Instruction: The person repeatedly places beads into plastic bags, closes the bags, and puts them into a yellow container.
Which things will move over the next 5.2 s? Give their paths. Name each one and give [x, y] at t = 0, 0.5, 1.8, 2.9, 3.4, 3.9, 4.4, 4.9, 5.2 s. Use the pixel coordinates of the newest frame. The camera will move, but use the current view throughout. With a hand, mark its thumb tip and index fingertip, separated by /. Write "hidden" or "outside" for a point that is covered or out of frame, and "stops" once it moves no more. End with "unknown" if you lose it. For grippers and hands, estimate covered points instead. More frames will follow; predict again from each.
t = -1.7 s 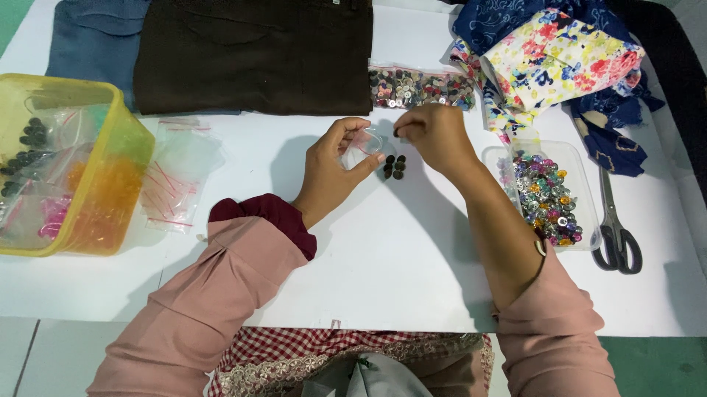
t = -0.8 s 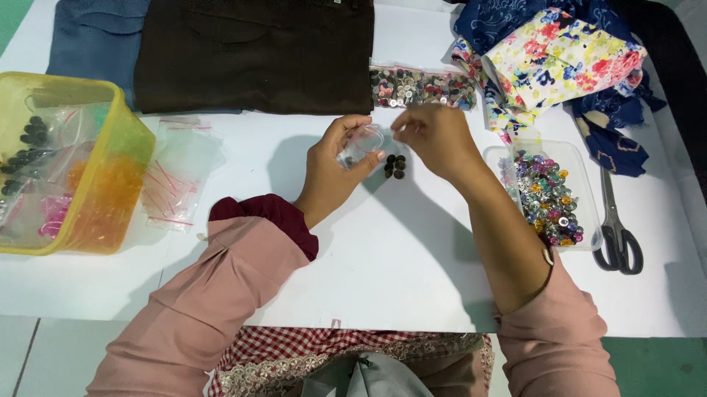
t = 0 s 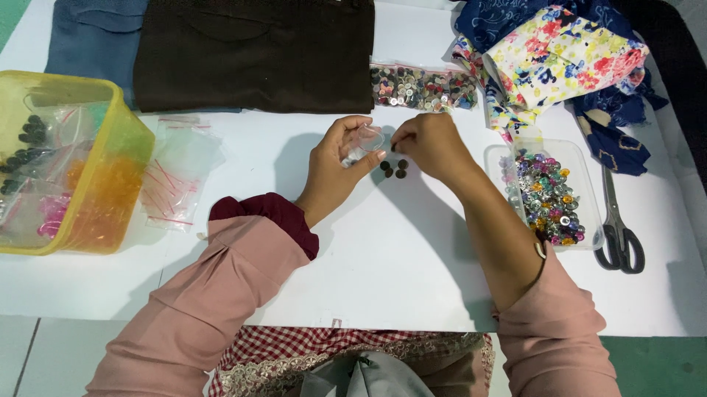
dark round button: [400, 173] [400, 173] [400, 173] [400, 173] [393, 172] [392, 119] hidden hidden hidden
left hand: [383, 152]/[369, 124] [387, 154]/[369, 123] [385, 153]/[368, 122] [384, 154]/[370, 123] [385, 154]/[371, 122] [389, 158]/[373, 126] [388, 158]/[373, 125] [369, 155]/[371, 110] [378, 165]/[374, 131]
right hand: [401, 145]/[395, 143] [376, 130]/[367, 120] [387, 158]/[384, 151] [395, 126]/[390, 115] [398, 175]/[391, 164] [396, 125]/[388, 109] [400, 133]/[372, 126] [385, 150]/[381, 141] [386, 144]/[380, 133]

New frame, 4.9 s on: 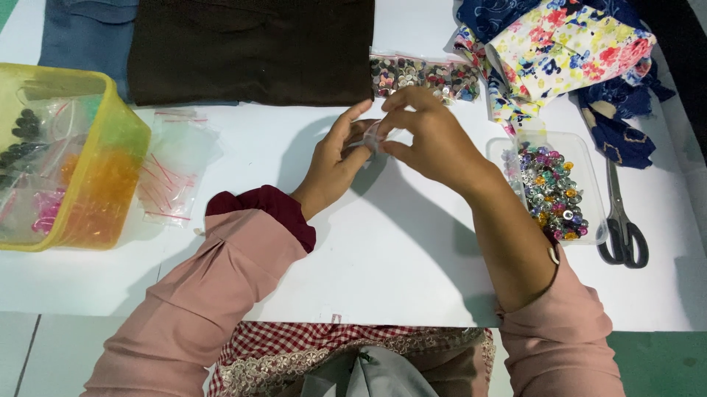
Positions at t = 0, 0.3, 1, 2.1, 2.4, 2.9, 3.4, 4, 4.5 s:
small clear zip bag: [370, 141] [368, 139] [332, 173] [47, 234] [7, 239] [13, 216] [13, 216] hidden hidden
left hand: [369, 149]/[371, 103] [379, 158]/[374, 124] [353, 187]/[348, 162] outside/[4, 206] outside/[27, 229] [9, 215]/[18, 201] [357, 145]/[359, 147] [520, 193]/[516, 195] [519, 189]/[518, 197]
right hand: [386, 143]/[381, 134] [387, 137]/[380, 126] [339, 152]/[335, 127] [92, 208]/[80, 228] [99, 214]/[86, 244] [129, 203]/[69, 212] [393, 167]/[374, 167] [567, 217]/[553, 199] [549, 207]/[542, 197]

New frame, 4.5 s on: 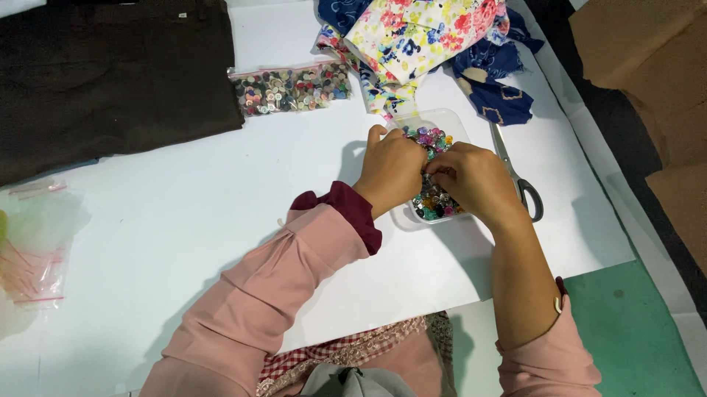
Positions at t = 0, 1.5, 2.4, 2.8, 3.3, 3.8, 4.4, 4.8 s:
bronze button with silver back: hidden hidden hidden [405, 145] [275, 152] [275, 152] [268, 154] [262, 156]
bronze round button: hidden hidden [436, 143] [412, 144] [282, 149] [283, 155] [279, 156] [276, 156]
left hand: [412, 169]/[412, 177] [424, 159]/[424, 147] [424, 155]/[428, 143] [408, 152]/[406, 140] [281, 161]/[278, 149] [282, 163]/[277, 147] [326, 165]/[334, 158] [409, 144]/[411, 143]
right hand: [441, 179]/[431, 171] [445, 151]/[440, 143] [434, 150]/[437, 150] [415, 145]/[413, 135] [300, 151]/[292, 145] [293, 151]/[287, 146] [407, 122]/[403, 110] [429, 162]/[424, 154]

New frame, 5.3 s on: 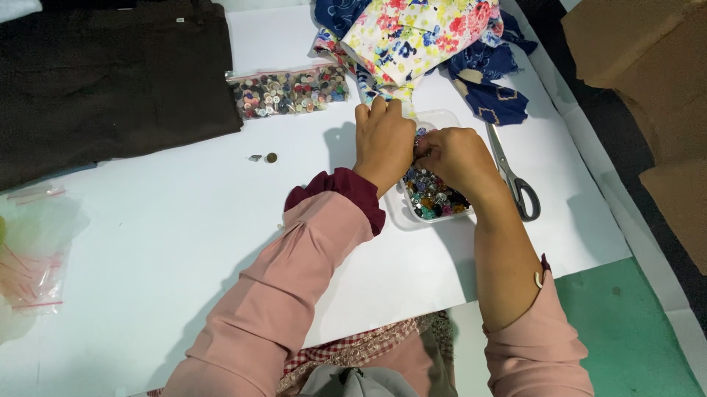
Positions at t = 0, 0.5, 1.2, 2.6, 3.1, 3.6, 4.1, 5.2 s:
left hand: [404, 130]/[404, 141] [403, 134]/[402, 146] [408, 133]/[404, 141] [256, 173]/[256, 173] [256, 169]/[255, 171] [252, 170]/[253, 170] [325, 170]/[324, 164] [400, 120]/[405, 133]
right hand: [424, 162]/[420, 151] [432, 142]/[428, 134] [422, 146]/[419, 138] [289, 164]/[287, 159] [289, 165]/[286, 161] [288, 164]/[285, 160] [418, 137]/[414, 127] [427, 139]/[426, 131]

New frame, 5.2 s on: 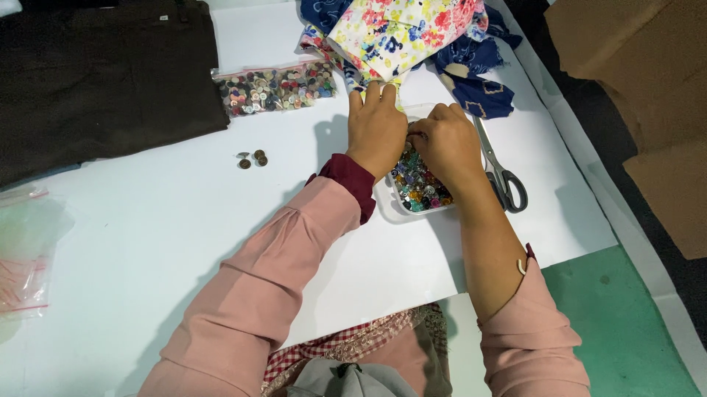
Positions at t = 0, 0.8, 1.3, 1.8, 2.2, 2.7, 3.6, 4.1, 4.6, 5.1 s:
bronze round button: hidden hidden [299, 152] [269, 168] [264, 172] stops
left hand: [389, 120]/[394, 133] [371, 143]/[366, 141] [240, 182]/[240, 173] [249, 179]/[248, 170] [248, 177]/[244, 167] [245, 159]/[238, 150] [389, 168]/[393, 172] [397, 166]/[399, 163] [397, 178]/[397, 180] [391, 178]/[393, 182]
right hand: [417, 138]/[415, 130] [433, 117]/[439, 113] [302, 155]/[300, 145] [275, 166]/[272, 158] [274, 170]/[269, 160] [332, 126]/[329, 112] [432, 183]/[438, 166] [422, 167]/[419, 156] [424, 171]/[419, 164] [425, 173]/[421, 169]

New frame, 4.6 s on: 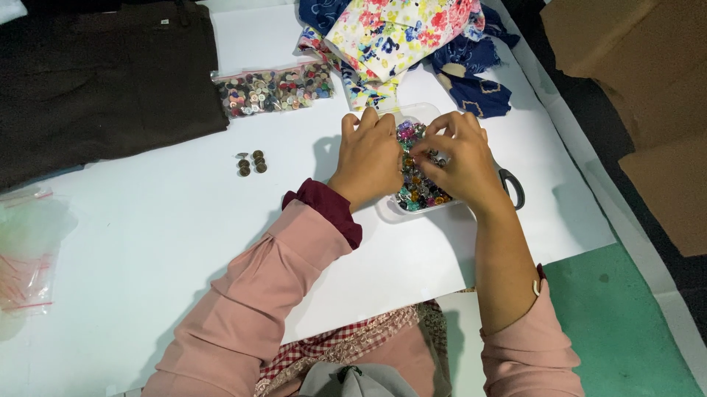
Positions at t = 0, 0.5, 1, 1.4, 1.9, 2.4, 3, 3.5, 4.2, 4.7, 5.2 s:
bronze round button: hidden hidden hidden hidden hidden hidden [338, 139] [238, 176] [254, 175] [250, 183] [262, 183]
bronze round button: hidden hidden hidden hidden [420, 139] [432, 127] [395, 127] [273, 169] stops
left hand: [394, 169]/[393, 170] [388, 168]/[390, 172] [395, 158]/[398, 159] [395, 159]/[397, 159] [381, 170]/[384, 166] [395, 158]/[392, 163] [337, 134]/[344, 140] [236, 170]/[245, 173] [255, 181]/[254, 174] [255, 185]/[255, 180] [92, 230]/[85, 218]
right hand: [420, 161]/[415, 154] [422, 163]/[417, 160] [410, 179]/[409, 169] [407, 181]/[407, 171] [420, 144]/[422, 143] [437, 131]/[433, 117] [405, 127]/[392, 118] [280, 172]/[275, 162] [280, 171]/[275, 164] [279, 163]/[278, 157] [184, 219]/[165, 216]

